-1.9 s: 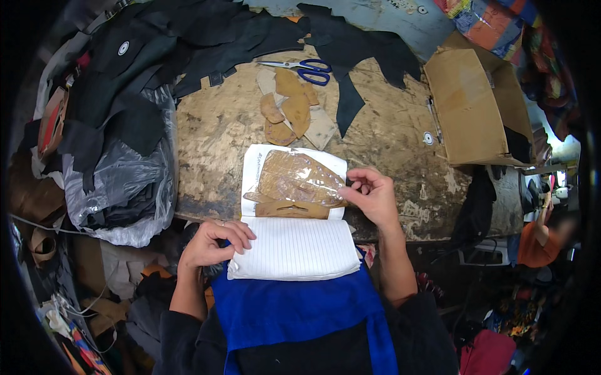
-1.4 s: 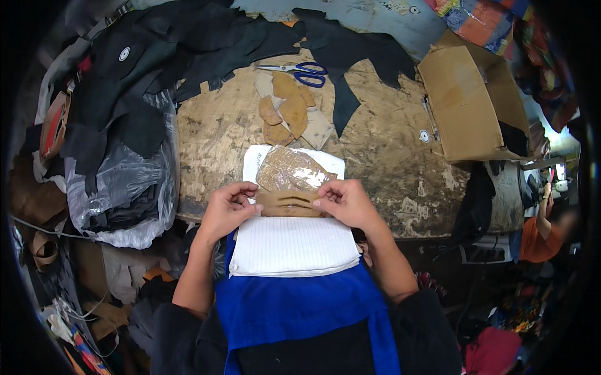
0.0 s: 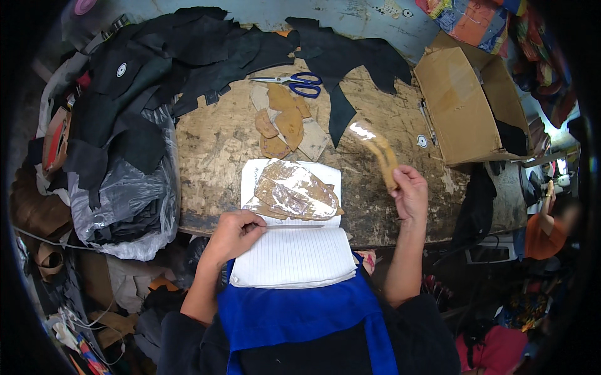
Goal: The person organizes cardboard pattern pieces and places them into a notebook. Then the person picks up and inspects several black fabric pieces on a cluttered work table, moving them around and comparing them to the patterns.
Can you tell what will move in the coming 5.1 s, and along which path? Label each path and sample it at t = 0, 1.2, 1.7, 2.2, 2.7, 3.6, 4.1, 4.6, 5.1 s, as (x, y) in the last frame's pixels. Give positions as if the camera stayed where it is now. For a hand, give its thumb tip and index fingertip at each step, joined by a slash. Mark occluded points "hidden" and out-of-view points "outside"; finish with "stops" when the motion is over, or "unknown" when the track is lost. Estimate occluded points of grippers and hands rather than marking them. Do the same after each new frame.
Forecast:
curved slotted cardboard strip: (378, 150) (384, 163) (384, 163) (384, 163) (384, 163) (384, 163) (380, 155) (373, 168) (427, 181)
small brown cardboard pattern: hidden (308, 193) (397, 160) stops
rounded tongue-shaped cardboard pattern: (297, 190) (297, 190) (297, 190) (294, 190) (359, 146) (427, 189) stops
right hand: (395, 172)/(394, 169) (327, 185)/(318, 182) (394, 157)/(397, 151) (323, 193)/(330, 186) (386, 164)/(390, 160) (386, 187)/(390, 180) (370, 175)/(389, 164) (378, 187)/(392, 179) (417, 197)/(430, 193)

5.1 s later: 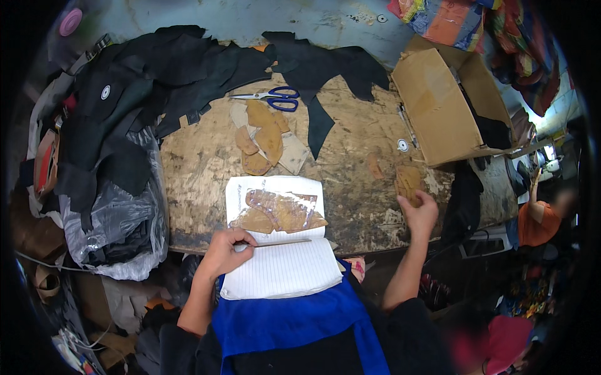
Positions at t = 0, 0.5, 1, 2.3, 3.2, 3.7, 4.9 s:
angular cardboard pattern with purple marks: (283, 209) (289, 204) (378, 144) (356, 153) stops
straight narrow cardboard strip: (280, 243) (279, 243) (280, 242) (276, 224) (410, 124) hidden hidden
left hand: (250, 249)/(252, 244) (251, 249)/(253, 244) (251, 249)/(254, 244) (246, 228)/(248, 225) (255, 236)/(245, 209) (255, 234)/(241, 208) (273, 141)/(241, 119)
right hand: (401, 200)/(414, 195) (312, 203)/(317, 192) (391, 158)/(391, 157) (335, 195)/(346, 176) (420, 139)/(423, 136) (425, 136)/(428, 132) (354, 239)/(359, 232)

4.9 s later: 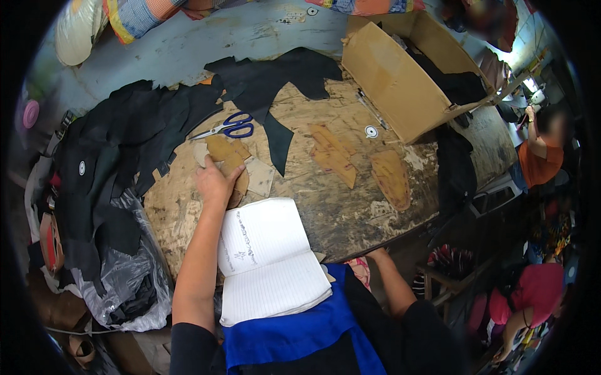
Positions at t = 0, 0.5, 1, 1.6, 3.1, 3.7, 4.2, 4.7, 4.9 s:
bunch of brown and beige cardboard patterns: (233, 167) (224, 169) (208, 170) (165, 169) (180, 228) (181, 238) (185, 242) (183, 226) (185, 229)
long curved cardboard pattern: hidden hidden hidden (204, 170) (204, 170) (191, 169) (172, 190) (172, 222) hidden
left hand: (241, 168)/(207, 156) (229, 174)/(200, 171) (203, 169)/(193, 163) (157, 179)/(152, 168) (165, 209)/(182, 196) (171, 224)/(190, 213) (174, 223)/(192, 213) (161, 219)/(173, 215) (171, 219)/(177, 215)
right hand: (354, 236)/(358, 228) (351, 237)/(355, 228) (353, 240)/(357, 230) (353, 236)/(357, 225) (315, 228)/(320, 226) (231, 162)/(231, 159) (230, 171)/(228, 171) (214, 234)/(211, 229) (210, 224)/(216, 222)

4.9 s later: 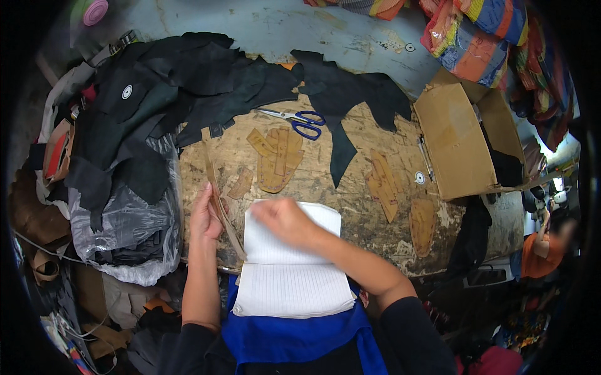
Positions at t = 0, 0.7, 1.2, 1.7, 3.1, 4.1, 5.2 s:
bunch of brown and beige cardboard patterns: (218, 199) (231, 189) (216, 176) (199, 190) (296, 248) (309, 282) (292, 237)
pair of slotted and straight cardboard strips: (269, 145) (304, 136) (233, 158) (199, 181) (320, 245) (451, 222) (420, 224)
broad tapered cardboard pattern: (279, 164) (279, 164) (279, 164) (287, 162) (308, 282) hidden hidden
left hand: (207, 184)/(213, 182) (237, 189)/(217, 162) (225, 166)/(212, 153) (197, 181)/(191, 169) (282, 253)/(285, 241) (284, 283)/(302, 273) (214, 248)/(228, 222)
right hand: (254, 206)/(258, 206) (304, 163)/(308, 157) (230, 195)/(242, 187) (287, 177)/(306, 156) (397, 226)/(411, 219) (449, 229)/(451, 225) (342, 288)/(343, 285)

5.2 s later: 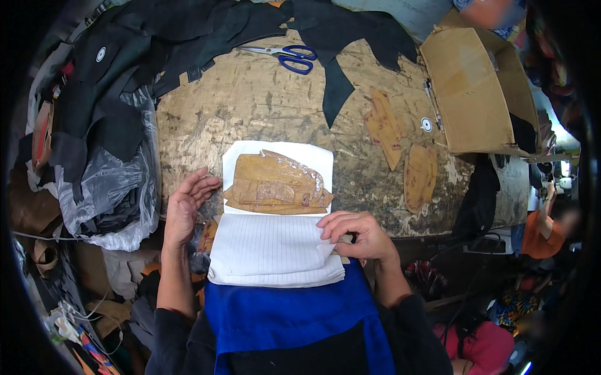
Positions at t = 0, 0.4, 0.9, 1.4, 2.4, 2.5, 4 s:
bunch of brown and beige cardboard patterns: (277, 185) (277, 185) (276, 185) (278, 184) (276, 215) stops
left hand: (185, 202)/(206, 171) (238, 224)/(228, 181) (243, 215)/(227, 171) (247, 213)/(225, 161) (233, 183)/(227, 157) (232, 183)/(227, 157) (228, 176)/(232, 163)
right hand: (335, 246)/(337, 242) (339, 234)/(336, 224) (306, 209)/(318, 174) (306, 208)/(318, 173) (327, 230)/(323, 225) (328, 232)/(323, 227) (312, 233)/(314, 216)

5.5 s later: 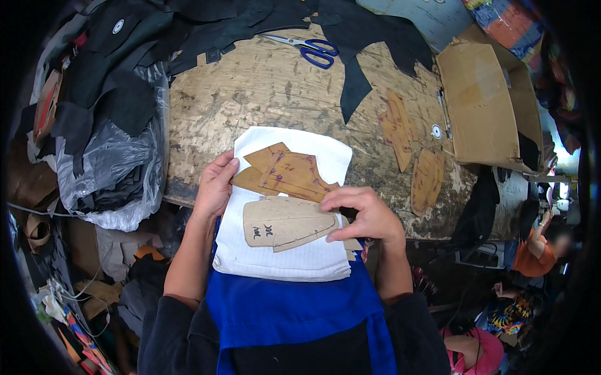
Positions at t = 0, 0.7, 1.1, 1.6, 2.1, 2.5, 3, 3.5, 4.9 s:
bunch of brown and beige cardboard patterns: (285, 195) (288, 172) (287, 169) (285, 231) (285, 231) (285, 231) (283, 228) (289, 215) (294, 184)
long curved cardboard pattern: hidden hidden hidden (292, 214) (287, 205) (285, 187) (283, 186) (271, 185) hidden
left hand: (236, 160)/(244, 152) (236, 159)/(244, 149) (235, 161)/(242, 153) (229, 160)/(240, 149) (216, 219)/(240, 147) (252, 171)/(243, 144) (253, 168)/(249, 150) (194, 170)/(242, 147) (207, 166)/(236, 147)
right hand: (330, 235)/(326, 207) (345, 229)/(338, 210) (339, 252)/(326, 215) (347, 167)/(350, 171) (323, 206)/(324, 192) (337, 175)/(363, 171) (321, 235)/(321, 203) (311, 206)/(307, 194) (346, 238)/(336, 224)

